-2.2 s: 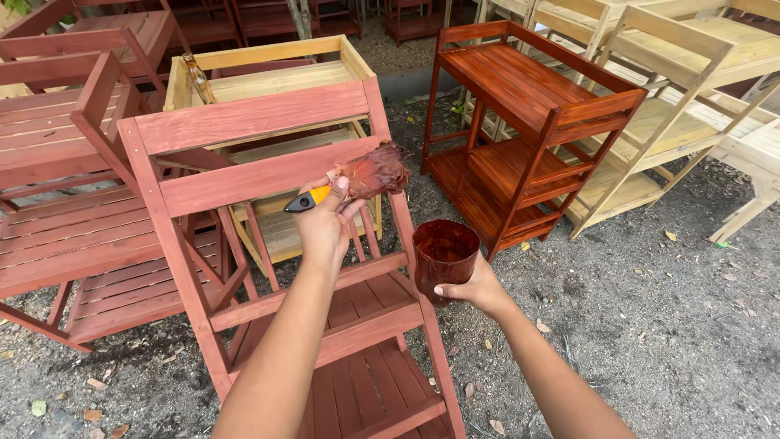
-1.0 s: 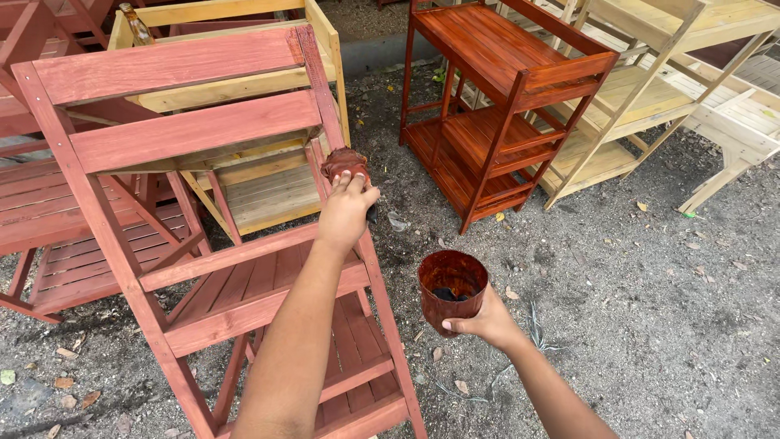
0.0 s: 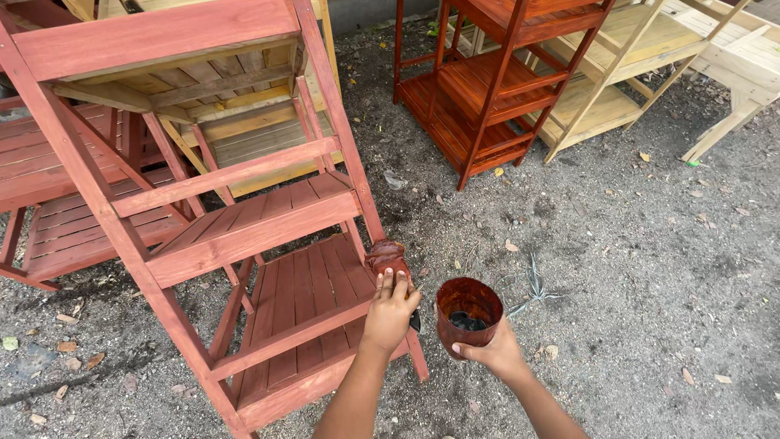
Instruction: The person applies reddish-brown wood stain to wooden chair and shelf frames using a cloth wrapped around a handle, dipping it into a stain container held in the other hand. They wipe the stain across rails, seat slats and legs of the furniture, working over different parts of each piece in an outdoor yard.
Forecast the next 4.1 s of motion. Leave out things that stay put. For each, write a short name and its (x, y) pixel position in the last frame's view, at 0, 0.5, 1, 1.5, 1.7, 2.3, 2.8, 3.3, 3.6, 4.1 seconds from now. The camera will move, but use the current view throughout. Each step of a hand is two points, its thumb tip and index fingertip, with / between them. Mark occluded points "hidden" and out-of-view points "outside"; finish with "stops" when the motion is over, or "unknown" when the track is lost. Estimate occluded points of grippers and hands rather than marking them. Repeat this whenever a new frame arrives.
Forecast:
cloth-wrapped brush with yellow and black handle: (392, 271) (408, 317) (416, 386) (390, 433) (374, 401) (394, 412) (413, 422) (399, 371) (389, 329) (353, 229)
reddish-brown stain container: (468, 316) (487, 348) (492, 387) (495, 425) (495, 423) (495, 414) (493, 408) (490, 395) (477, 376) (462, 316)
left hand: (409, 297)/(411, 289) (426, 348)/(430, 339) (436, 417)/(437, 408) (384, 428)/(379, 428) (356, 405)/(363, 396) (377, 409)/(383, 404) (418, 430)/(411, 423) (408, 373)/(399, 371) (394, 327)/(383, 327) (355, 222)/(346, 223)
right hand: (455, 346)/(476, 299) (470, 376)/(493, 340) (475, 418)/(492, 380) outside/(493, 416) outside/(491, 415) outside/(496, 403) outside/(496, 400) (475, 426)/(497, 382) (462, 409)/(485, 364) (445, 346)/(472, 308)

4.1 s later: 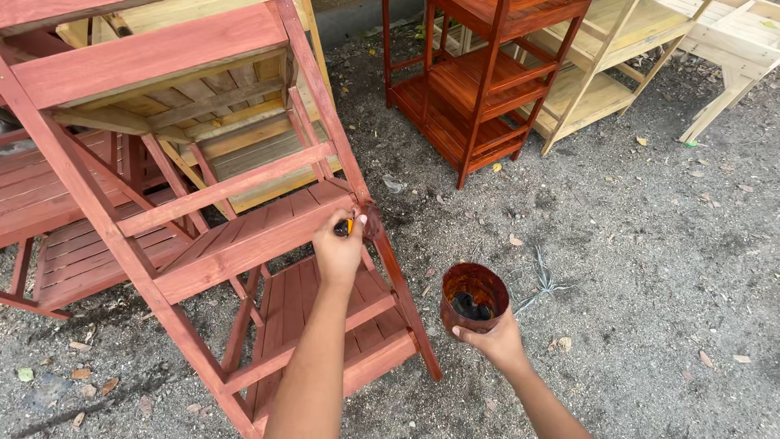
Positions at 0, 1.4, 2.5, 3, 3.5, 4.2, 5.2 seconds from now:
cloth-wrapped brush with yellow and black handle: (360, 222) (385, 383) (380, 333) (376, 329) (377, 332) (387, 321) (287, 379)
reddish-brown stain container: (473, 300) (493, 361) (480, 336) (477, 338) (478, 343) (467, 338) (365, 311)
left hand: (361, 214)/(352, 217) (381, 386)/(374, 385) (366, 320)/(365, 325) (360, 323)/(360, 324) (359, 329)/(365, 322) (381, 303)/(375, 309) (282, 384)/(289, 371)
right hand: (459, 331)/(482, 292) (484, 395)/(502, 348) (467, 367)/(488, 324) (466, 372)/(487, 328) (464, 374)/(487, 331) (456, 370)/(475, 326) (360, 341)/(369, 290)

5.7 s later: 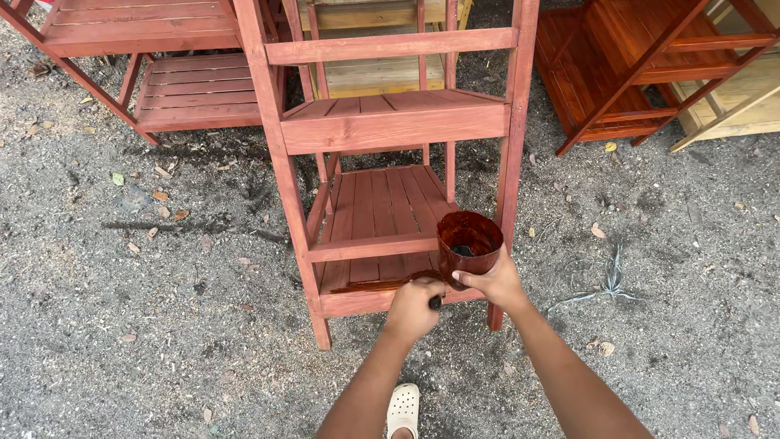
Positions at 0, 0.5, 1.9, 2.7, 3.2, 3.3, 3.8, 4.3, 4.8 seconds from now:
cloth-wrapped brush with yellow and black handle: (431, 293) (350, 289) (342, 295) (337, 285) (364, 268) (385, 266) (470, 321) (438, 308) (333, 321)
reddish-brown stain container: (468, 248) (466, 247) (466, 244) (463, 245) (463, 243) (464, 241) (569, 268) (564, 312) (510, 342)
left hand: (432, 300)/(442, 293) (348, 291)/(354, 283) (377, 287)/(362, 278) (368, 271)/(365, 271) (366, 271)/(371, 262) (389, 268)/(391, 261) (473, 358)/(478, 356) (423, 340)/(432, 344) (329, 357)/(337, 357)
right hand: (456, 275)/(477, 233) (452, 273)/(475, 233) (453, 272)/(474, 230) (451, 272)/(469, 231) (452, 270)/(469, 228) (454, 270)/(469, 227) (550, 293)/(563, 256) (543, 334)/(569, 305) (486, 364)/(513, 334)

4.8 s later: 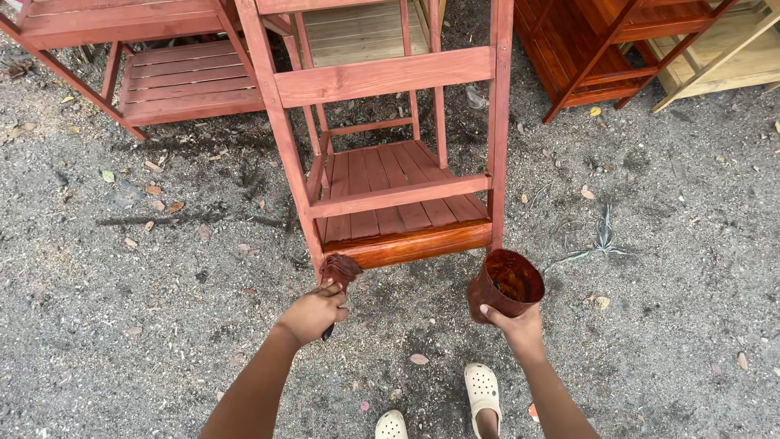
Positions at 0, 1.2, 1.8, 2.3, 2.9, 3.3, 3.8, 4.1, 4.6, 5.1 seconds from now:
cloth-wrapped brush with yellow and black handle: (335, 283) (443, 224) (457, 220) (438, 225) (482, 261) (439, 258) (337, 273) (314, 292) (359, 282) (318, 318)
reddish-brown stain container: (506, 288) (577, 277) (568, 278) (575, 276) (569, 293) (538, 304) (499, 299) (483, 298) (495, 301) (449, 290)
left hand: (333, 317)/(342, 316) (432, 216)/(427, 219) (444, 205)/(439, 209) (431, 218)/(431, 223) (480, 295)/(486, 297) (431, 290)/(443, 293) (327, 310)/(339, 311) (316, 324)/(327, 321) (351, 317)/(362, 317) (321, 351)/(330, 343)
right hand: (484, 309)/(508, 281) (557, 302)/(569, 274) (548, 302)/(564, 273) (554, 300)/(570, 270) (550, 317)/(570, 287) (513, 325)/(532, 295) (475, 323)/(500, 289) (463, 322)/(486, 285) (476, 324)/(500, 288) (439, 318)/(452, 283)

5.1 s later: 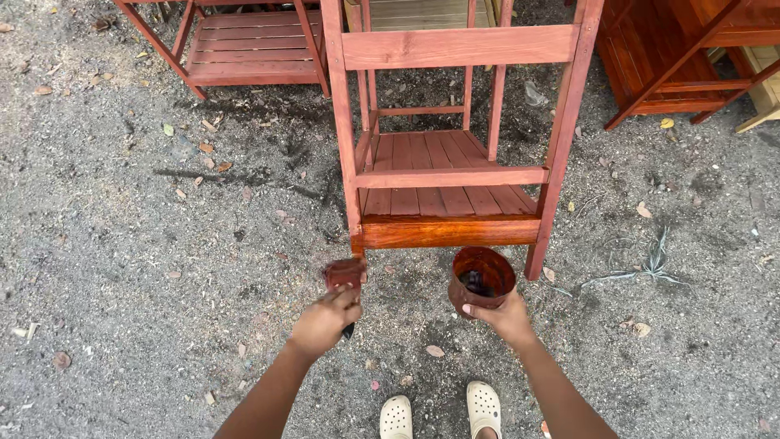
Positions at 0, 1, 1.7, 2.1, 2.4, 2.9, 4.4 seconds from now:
cloth-wrapped brush with yellow and black handle: (345, 287) (376, 295) (379, 301) (346, 307) (351, 278) (359, 323) (349, 266)
reddish-brown stain container: (480, 282) (468, 276) (472, 272) (458, 285) (439, 284) (439, 268) (427, 273)
left hand: (343, 319)/(352, 313) (411, 306)/(404, 301) (412, 311)/(406, 306) (345, 310)/(338, 313) (344, 292)/(340, 295) (349, 326)/(348, 329) (326, 268)/(335, 261)
right hand: (466, 308)/(485, 275) (466, 306)/(465, 269) (469, 303)/(468, 270) (457, 318)/(455, 277) (439, 316)/(441, 277) (434, 299)/(435, 264) (411, 298)/(428, 264)

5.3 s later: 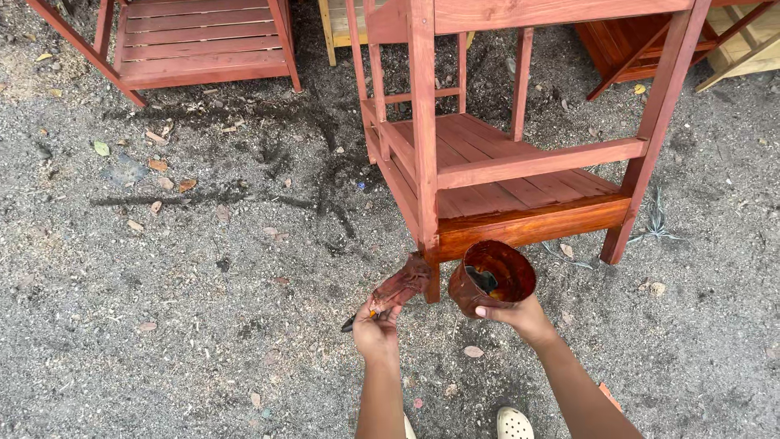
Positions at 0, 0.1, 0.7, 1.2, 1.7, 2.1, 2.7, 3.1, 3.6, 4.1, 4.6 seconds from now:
cloth-wrapped brush with yellow and black handle: (394, 291) (400, 316) (387, 264) (407, 273) (412, 301) (453, 332) (571, 270) (553, 267) (569, 268) (565, 278) (562, 263)
reddish-brown stain container: (492, 279) (491, 280) (503, 301) (520, 286) (523, 283) (527, 306) (648, 355) (669, 343) (660, 325) (676, 315) (691, 309)
left hand: (363, 298)/(371, 291) (371, 319)/(378, 309) (382, 249)/(397, 249) (420, 248)/(432, 249) (416, 275)/(427, 275) (450, 300)/(455, 310) (550, 264)/(550, 263) (541, 265)/(535, 264) (560, 267)/(553, 267) (557, 270)/(551, 273) (552, 262)/(547, 266)
right hand: (479, 312)/(485, 272) (478, 311)/(485, 273) (493, 333)/(505, 285) (503, 316)/(518, 271) (507, 314)/(519, 274) (516, 339)/(527, 291) (630, 387)/(642, 348) (654, 375)/(661, 330) (646, 356)/(647, 318) (656, 345)/(663, 306) (677, 340)/(678, 299)

